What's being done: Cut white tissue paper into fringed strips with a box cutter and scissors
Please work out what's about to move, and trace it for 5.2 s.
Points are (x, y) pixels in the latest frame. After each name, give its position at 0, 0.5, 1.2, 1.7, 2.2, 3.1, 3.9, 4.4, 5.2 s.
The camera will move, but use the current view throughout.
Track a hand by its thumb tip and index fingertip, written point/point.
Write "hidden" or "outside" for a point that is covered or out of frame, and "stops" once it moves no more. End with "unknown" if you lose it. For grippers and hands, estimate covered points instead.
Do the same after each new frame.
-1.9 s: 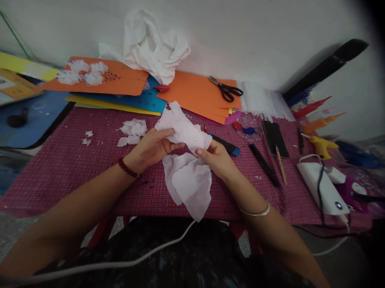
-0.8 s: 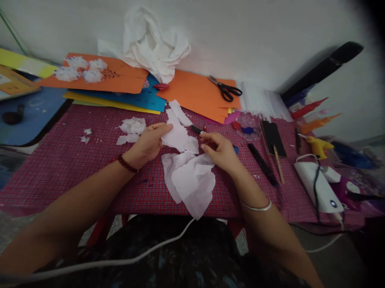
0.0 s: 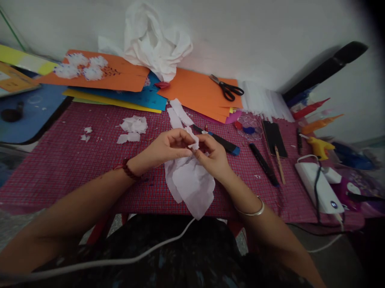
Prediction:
white tissue paper strip with blue spots: (193, 142) (196, 140) (211, 145) (197, 144) (201, 140) (203, 139) (203, 137) (199, 138) (194, 136)
torn white tissue paper piece: hidden (186, 155) (185, 150) (178, 150) stops
left hand: (194, 153)/(191, 145) (192, 148)/(185, 149) (194, 162)/(195, 141) (187, 145)/(182, 139) (180, 134)/(179, 131) (183, 137)/(178, 126) (181, 136)/(183, 121) (181, 139)/(182, 129) (180, 140)/(182, 127)
right hand: (191, 148)/(188, 142) (197, 142)/(192, 139) (217, 140)/(212, 143) (210, 144)/(211, 144) (219, 138)/(219, 136) (228, 144)/(227, 148) (226, 141)/(226, 146) (222, 142)/(222, 145) (218, 141)/(219, 143)

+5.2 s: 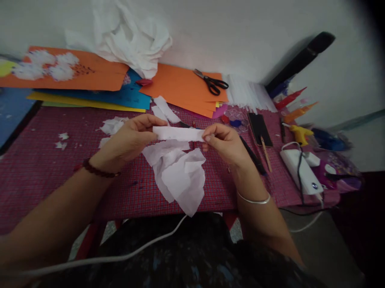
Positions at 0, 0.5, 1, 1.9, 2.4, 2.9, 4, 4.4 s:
white tissue paper strip with blue spots: (179, 134) (192, 142) (192, 147) (180, 135) (180, 136) (181, 134) (182, 140) (184, 140)
left hand: (165, 139)/(166, 125) (167, 126)/(176, 142) (184, 155)/(184, 141) (162, 134)/(165, 126) (162, 138)/(161, 142) (164, 131)/(153, 134) (166, 130)/(165, 135) (174, 140)/(160, 146)

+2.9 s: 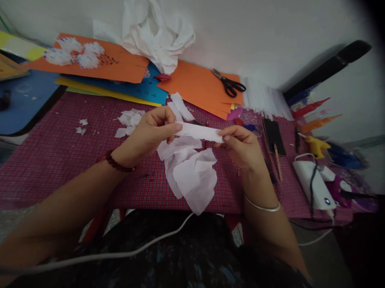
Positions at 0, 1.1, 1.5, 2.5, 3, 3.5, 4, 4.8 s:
white tissue paper strip with blue spots: (199, 132) (198, 138) (201, 138) (194, 143) (198, 138) (179, 129) (170, 118) (159, 111)
black and blue box cutter: (209, 130) (209, 130) (209, 130) (209, 130) (209, 130) (209, 130) (218, 135) (209, 140)
left hand: (184, 127)/(173, 128) (185, 127)/(182, 131) (191, 138)/(176, 141) (197, 146)/(190, 149) (203, 142)/(207, 152) (192, 132)/(188, 132) (173, 117)/(170, 117) (167, 113)/(160, 110)
right hand: (221, 135)/(220, 134) (221, 131)/(222, 135) (221, 132)/(221, 136) (195, 148)/(198, 147) (207, 134)/(210, 137) (199, 143)/(197, 144) (225, 144)/(223, 137) (206, 148)/(203, 129)

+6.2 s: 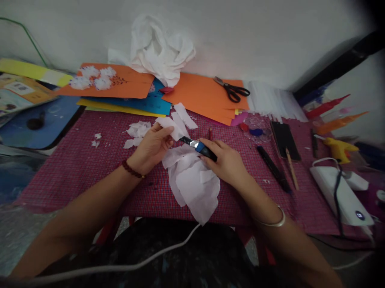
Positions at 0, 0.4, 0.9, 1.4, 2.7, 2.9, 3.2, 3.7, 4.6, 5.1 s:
white tissue paper strip with blue spots: (170, 126) (175, 128) (173, 132) (174, 131) (177, 134) (179, 135) stops
black and blue box cutter: (203, 150) (205, 149) (205, 148) (206, 148) (210, 149) (209, 149) (209, 149) (214, 156) (211, 151) (211, 150)
left hand: (176, 127)/(170, 125) (186, 137)/(180, 129) (188, 137)/(180, 144) (187, 136)/(181, 142) (189, 143)/(180, 152) (188, 141)/(182, 150) (190, 144)/(185, 148) (196, 149)/(189, 153) (183, 137)/(186, 142) (187, 137)/(187, 144)
right hand: (202, 156)/(199, 139) (203, 155)/(201, 138) (204, 154)/(202, 138) (205, 154)/(202, 138) (211, 156)/(205, 140) (210, 156)/(204, 140) (210, 157)/(203, 141) (214, 164)/(205, 149) (213, 159)/(205, 144) (212, 159)/(204, 142)

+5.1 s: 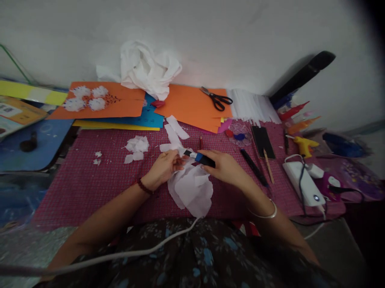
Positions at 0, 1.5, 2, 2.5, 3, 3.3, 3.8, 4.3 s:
white tissue paper strip with blue spots: (175, 149) (174, 148) (177, 151) (176, 152) (178, 153) (180, 153) (187, 149) (186, 150)
black and blue box cutter: (202, 159) (201, 158) (205, 160) (203, 164) (201, 168) (201, 167) (207, 161) (208, 163)
left hand: (181, 149)/(182, 155) (186, 154)/(182, 158) (190, 155)/(183, 158) (188, 157)/(187, 163) (193, 159)/(189, 168) (196, 163)/(190, 171) (187, 146)/(191, 150) (192, 155)/(184, 162)
right hand: (204, 166)/(196, 152) (202, 165)/(195, 151) (207, 167)/(197, 154) (205, 171)/(197, 159) (203, 177)/(196, 166) (202, 176)/(195, 164) (207, 170)/(201, 154) (210, 171)/(203, 157)

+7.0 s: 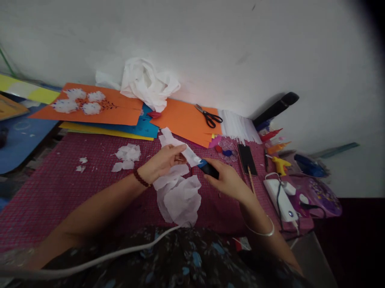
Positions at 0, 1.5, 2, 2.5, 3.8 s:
white tissue paper strip with blue spots: (186, 152) (187, 157) (187, 159) (187, 156) (188, 159)
black and blue box cutter: (206, 167) (207, 173) stops
left hand: (188, 145)/(185, 151) (190, 165)/(184, 169) (189, 168)/(185, 170) (193, 167)/(185, 170) (191, 163)/(186, 175)
right hand: (206, 175)/(200, 160) (208, 181)/(200, 166) (213, 183)/(202, 170) (211, 181)/(201, 167) (210, 180)/(201, 168)

